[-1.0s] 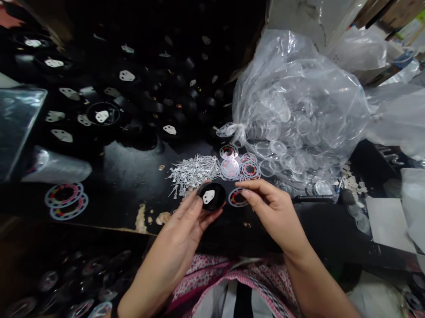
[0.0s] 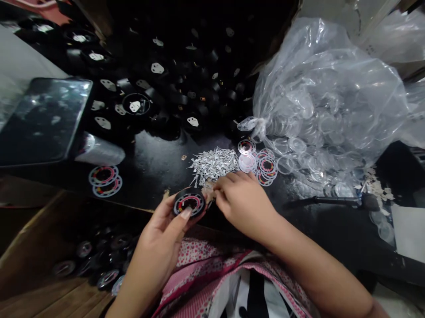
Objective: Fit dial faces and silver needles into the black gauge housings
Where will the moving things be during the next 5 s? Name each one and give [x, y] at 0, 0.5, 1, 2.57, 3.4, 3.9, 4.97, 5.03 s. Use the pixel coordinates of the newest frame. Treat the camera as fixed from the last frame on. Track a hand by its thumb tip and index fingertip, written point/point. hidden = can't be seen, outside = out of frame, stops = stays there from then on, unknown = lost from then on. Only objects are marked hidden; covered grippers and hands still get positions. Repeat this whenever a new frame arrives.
black gauge housing: [210, 194] [172, 192] [161, 198] [202, 182] [225, 191] [226, 194] [263, 203] [260, 203]
printed ring dial face: [210, 194] [172, 191] [161, 198] [202, 181] [227, 195] [226, 193] [263, 203] [260, 203]
silver gauge needle: hidden hidden hidden [228, 185] [231, 197] [229, 194] [263, 203] [262, 203]
black rod tool: [333, 202] [333, 202] [333, 202] [333, 202] [333, 202] hidden [282, 212] [289, 210]
right hand: [219, 190]/[218, 192] [214, 178]/[216, 180] [214, 180]/[217, 183] [231, 185]/[233, 192] [238, 195]/[242, 206] [300, 200]/[305, 211] [274, 222]/[276, 240] [274, 216]/[274, 230]

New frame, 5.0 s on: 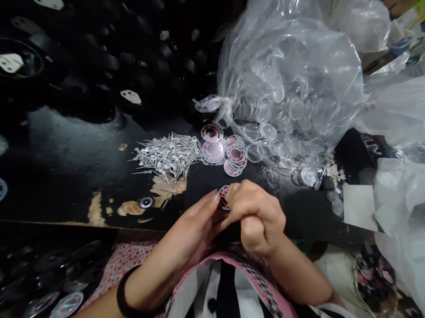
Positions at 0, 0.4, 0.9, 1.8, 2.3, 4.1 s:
black gauge housing: [224, 197] [226, 197] [206, 202] [211, 193] [206, 193] hidden
printed ring dial face: [224, 197] [226, 197] [208, 200] [212, 194] [207, 193] hidden
silver gauge needle: [227, 196] [225, 197] [221, 196] [212, 194] hidden hidden
black rod tool: [258, 200] [298, 182] [297, 184] stops
clear plastic lens cover: hidden hidden hidden [257, 149] [208, 192] hidden
left hand: [226, 191]/[232, 192] [220, 192]/[228, 194] [204, 195]/[215, 177] [203, 188]/[208, 179] [207, 187]/[211, 172] [82, 247]/[78, 206]
right hand: [234, 213]/[233, 230] [320, 177]/[316, 174] [232, 210]/[220, 205] [255, 153]/[257, 140] [217, 191]/[202, 174] [179, 208]/[172, 204]

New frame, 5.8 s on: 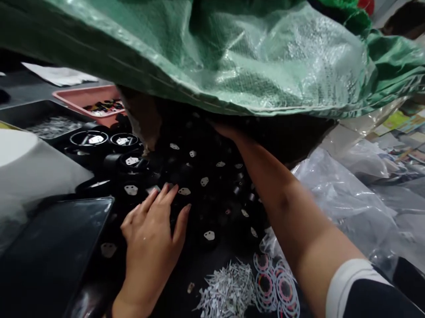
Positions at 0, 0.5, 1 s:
left hand: [186, 205]/[178, 186] [198, 219]/[189, 201] [199, 264]/[203, 237]

